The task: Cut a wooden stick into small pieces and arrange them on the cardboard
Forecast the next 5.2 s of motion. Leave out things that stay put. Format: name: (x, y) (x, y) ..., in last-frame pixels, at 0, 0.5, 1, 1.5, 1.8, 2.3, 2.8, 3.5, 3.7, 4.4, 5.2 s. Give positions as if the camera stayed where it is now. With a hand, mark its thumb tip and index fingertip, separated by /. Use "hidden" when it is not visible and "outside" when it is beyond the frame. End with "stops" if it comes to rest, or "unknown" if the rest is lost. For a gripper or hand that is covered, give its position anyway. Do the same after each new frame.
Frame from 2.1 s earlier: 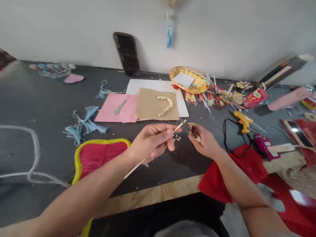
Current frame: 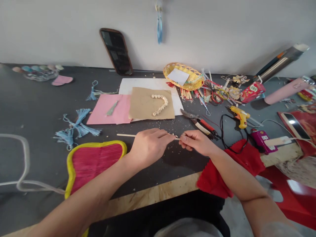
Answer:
thin wooden stick: (151, 137) (152, 137) (146, 133) (146, 131) (147, 131) (146, 129) (145, 125) (147, 128) (151, 132) stops
left hand: (165, 139)/(174, 139) (166, 138)/(176, 138) (166, 131)/(169, 130) (165, 132)/(167, 132) (165, 132)/(167, 132) (164, 131)/(167, 131) (162, 128)/(166, 127) (164, 133)/(170, 131) (163, 137)/(170, 135) (164, 135)/(170, 133) (166, 135)/(172, 135)
right hand: (181, 137)/(182, 145) (185, 138)/(185, 143) (178, 137)/(177, 138) (182, 136)/(180, 136) (179, 138)/(178, 139) (185, 130)/(181, 131) (182, 132)/(177, 133) (180, 130)/(176, 131) (181, 133)/(175, 134) (182, 135)/(176, 134) (182, 135)/(178, 135)

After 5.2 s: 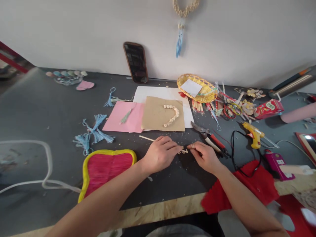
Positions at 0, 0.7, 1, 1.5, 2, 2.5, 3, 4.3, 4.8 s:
thin wooden stick: (163, 144) (161, 141) (157, 138) (157, 141) (159, 140) (163, 157) (165, 167) (162, 169) (162, 170)
left hand: (176, 150)/(182, 149) (173, 144)/(179, 144) (170, 142)/(176, 141) (173, 142)/(176, 143) (174, 142)/(176, 143) (175, 146)/(184, 141) (184, 151)/(187, 151) (185, 153)/(182, 159) (185, 155)/(183, 158)
right hand: (192, 150)/(187, 150) (194, 147)/(189, 145) (192, 150)/(187, 143) (189, 152)/(184, 144) (185, 147)/(184, 148) (191, 146)/(189, 146) (190, 148)/(187, 150) (186, 153)/(184, 153) (186, 153)/(184, 153)

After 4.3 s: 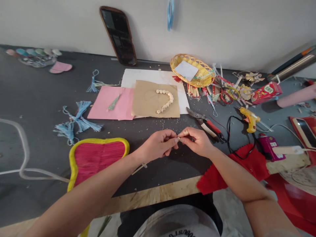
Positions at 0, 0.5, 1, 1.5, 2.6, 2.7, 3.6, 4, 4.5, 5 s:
right hand: (181, 139)/(178, 139) (181, 139)/(179, 140) (180, 139)/(178, 140) (180, 139)/(177, 139) (180, 139)/(177, 139) (180, 139)/(177, 139) (212, 116)/(211, 129) (201, 120)/(206, 132) (191, 129)/(188, 123) (182, 141)/(176, 139)

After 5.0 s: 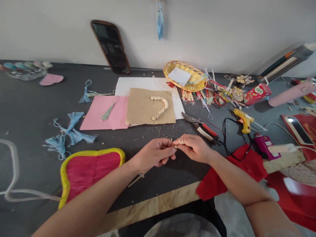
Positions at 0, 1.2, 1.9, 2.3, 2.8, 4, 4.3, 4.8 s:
thin wooden stick: (153, 166) (154, 166) (152, 160) (151, 158) stops
pruning shears with red and white handles: (199, 125) (199, 125) (199, 124) (204, 124) (184, 135) (186, 136) (186, 136) (189, 129)
left hand: (178, 150)/(175, 154) (180, 148)/(174, 151) (170, 133)/(165, 138) (168, 135)/(163, 138) (163, 135)/(159, 137) (164, 135)/(159, 139) (164, 135)/(159, 139) (164, 134)/(161, 138)
right hand: (179, 147)/(173, 146) (181, 143)/(177, 140) (198, 132)/(203, 133) (198, 130)/(199, 124) (193, 144)/(189, 142) (191, 142)/(191, 141) (191, 143)/(191, 141) (192, 137)/(192, 134)

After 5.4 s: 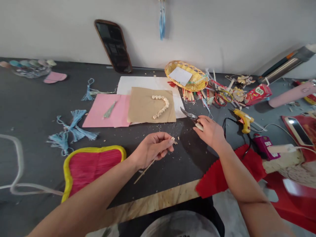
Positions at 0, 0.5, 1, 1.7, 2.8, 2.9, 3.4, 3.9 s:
left hand: (177, 139)/(171, 144) (182, 147)/(175, 155) (182, 150)/(179, 153) (180, 149)/(174, 157) stops
right hand: (195, 127)/(197, 124) (179, 150)/(176, 146) (180, 149)/(178, 147) stops

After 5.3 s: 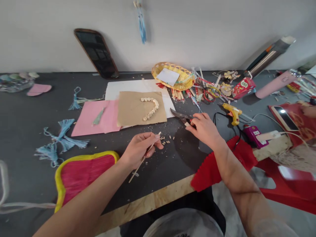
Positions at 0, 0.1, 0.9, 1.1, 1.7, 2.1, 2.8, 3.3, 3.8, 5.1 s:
thin wooden stick: (145, 158) (145, 158) (144, 156) (143, 154) (136, 147) (137, 143) (142, 148) (142, 145) (142, 146) (139, 148)
pruning shears with red and white handles: (188, 120) (187, 120) (197, 102) (192, 108) (172, 129) (172, 131) (174, 135) stops
left hand: (161, 135)/(158, 144) (161, 135)/(158, 144) (161, 133)/(158, 142) (157, 131)/(155, 141) (148, 128)/(149, 136) (150, 129)/(153, 137) (156, 139)/(157, 147) (155, 136)/(159, 140) (155, 138)/(157, 149) (155, 134)/(152, 141)
right hand: (187, 128)/(192, 128) (187, 131)/(192, 129) (195, 124)/(190, 111) (190, 130)/(183, 115) (186, 140)/(176, 137) (183, 142)/(176, 139) (179, 142)/(172, 125) (183, 135)/(173, 124) (183, 136)/(173, 122) (183, 139)/(173, 126)

